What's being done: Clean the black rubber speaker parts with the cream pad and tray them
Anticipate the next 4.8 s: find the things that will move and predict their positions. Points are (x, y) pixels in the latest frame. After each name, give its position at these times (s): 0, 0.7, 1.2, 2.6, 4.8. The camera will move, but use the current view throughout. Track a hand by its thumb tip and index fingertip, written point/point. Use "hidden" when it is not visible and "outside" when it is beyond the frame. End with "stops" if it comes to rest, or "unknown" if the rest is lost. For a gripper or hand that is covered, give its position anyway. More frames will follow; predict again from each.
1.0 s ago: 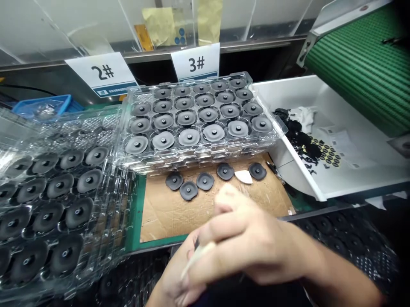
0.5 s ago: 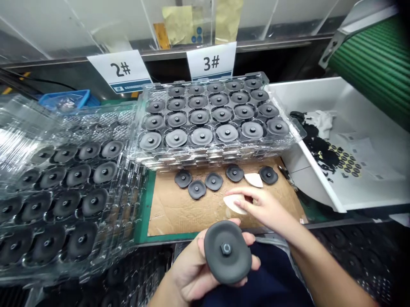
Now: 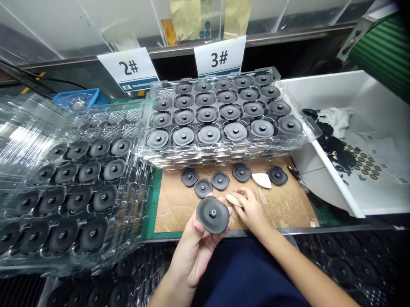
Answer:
black rubber speaker part: (213, 214) (204, 218) hidden (209, 221) hidden
cream wedge pad: (234, 200) (215, 243) (202, 203) (214, 204) (226, 251)
left hand: (199, 218)/(207, 195) (211, 225)/(203, 196) (221, 239)/(218, 205) (212, 228)/(205, 196) unknown
right hand: (235, 203)/(230, 195) (211, 234)/(196, 228) (218, 228)/(203, 212) (229, 231)/(209, 220) (260, 276)/(235, 274)

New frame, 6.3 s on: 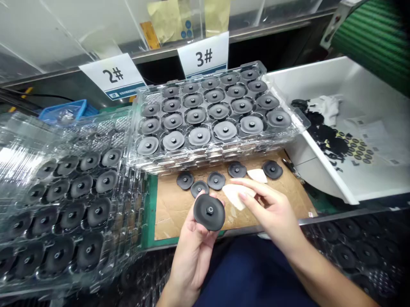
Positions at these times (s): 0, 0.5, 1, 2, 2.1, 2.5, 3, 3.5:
black rubber speaker part: (209, 211) (201, 225) (205, 220) (188, 212) (190, 210) (195, 217) (197, 220) (193, 217)
cream wedge pad: (235, 195) (204, 247) (221, 221) (227, 207) (224, 223) stops
left hand: (203, 222)/(203, 196) (205, 230)/(200, 201) (201, 234)/(194, 199) (184, 222)/(176, 196) (186, 221)/(178, 194) (202, 226)/(185, 198) (200, 224)/(186, 199) (193, 226)/(180, 195)
right hand: (236, 198)/(227, 188) (206, 235)/(190, 229) (231, 231)/(217, 222) (229, 202)/(221, 200) (227, 216)/(221, 215) (225, 229)/(208, 217) (222, 230)/(206, 221) (226, 216)/(221, 215)

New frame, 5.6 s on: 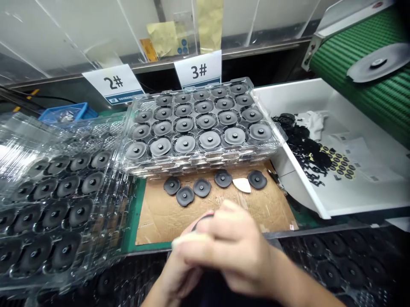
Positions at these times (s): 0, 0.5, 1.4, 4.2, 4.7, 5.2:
black rubber speaker part: (206, 225) (203, 223) (193, 241) (109, 139) stops
black rubber speaker part: (379, 64) (379, 64) (379, 64) hidden hidden (228, 225)
cream wedge pad: (181, 243) (226, 211) stops
left hand: (198, 249)/(208, 212) (179, 231)/(194, 193) (195, 263)/(172, 208) (100, 171)/(103, 163) (217, 225)/(225, 209) (229, 236)/(236, 218)
right hand: (213, 238)/(192, 240) (232, 205)/(224, 202) (192, 264)/(190, 241) unknown

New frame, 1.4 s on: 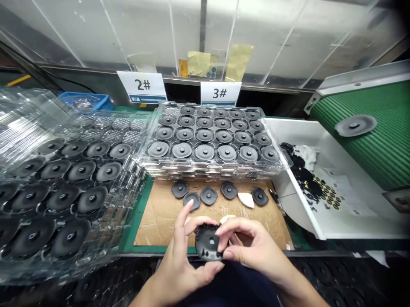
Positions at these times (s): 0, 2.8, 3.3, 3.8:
black rubber speaker part: (209, 242) (130, 134) stops
black rubber speaker part: (356, 125) hidden hidden (241, 232)
left hand: (215, 262)/(199, 206) (128, 162)/(129, 155) (227, 232)/(237, 217) (238, 244)/(251, 224)

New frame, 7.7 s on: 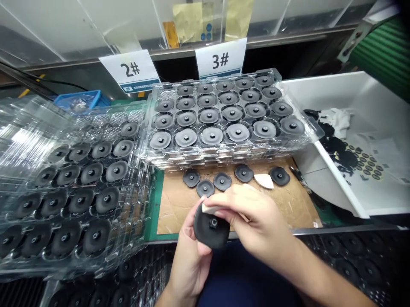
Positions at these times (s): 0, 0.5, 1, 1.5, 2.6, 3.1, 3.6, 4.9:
black rubber speaker part: (212, 224) (220, 208) (218, 194) (227, 199) (216, 225) (233, 230) (249, 266) hidden
cream wedge pad: (210, 209) (222, 204) (250, 207) (248, 198) (225, 250) (254, 232) (228, 254) hidden
left hand: (207, 241)/(201, 199) (220, 215)/(210, 188) (209, 194)/(210, 182) (220, 200)/(217, 185) (222, 230)/(210, 198) (235, 242)/(221, 203) (242, 240)/(249, 238) unknown
right hand: (219, 217)/(201, 213) (244, 219)/(228, 214) (255, 208)/(249, 199) (251, 203)/(246, 194) (229, 236)/(212, 231) (260, 234)/(241, 230) (251, 252)/(234, 258) (243, 218)/(223, 215)

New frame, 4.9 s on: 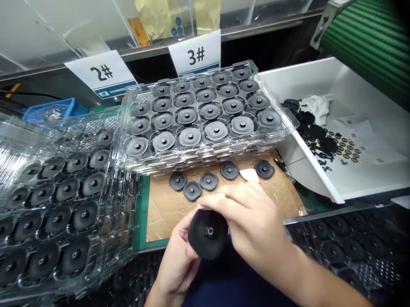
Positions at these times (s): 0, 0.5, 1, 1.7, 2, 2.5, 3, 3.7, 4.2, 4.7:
black rubber speaker part: hidden hidden hidden (207, 183) (213, 184) (216, 185) (206, 182) (191, 196) (189, 223) (199, 250)
cream wedge pad: hidden hidden (190, 194) (229, 201) (215, 179) (212, 161) (219, 189) (225, 213) (186, 238) (193, 238)
right hand: (208, 225)/(190, 224) (195, 221)/(176, 222) (201, 194)/(184, 191) (233, 196)/(227, 193) (224, 179)/(213, 173) (222, 170)/(209, 164) (224, 187)/(211, 183) (230, 208)/(223, 208) (185, 241)/(165, 240) (216, 248)/(189, 246)

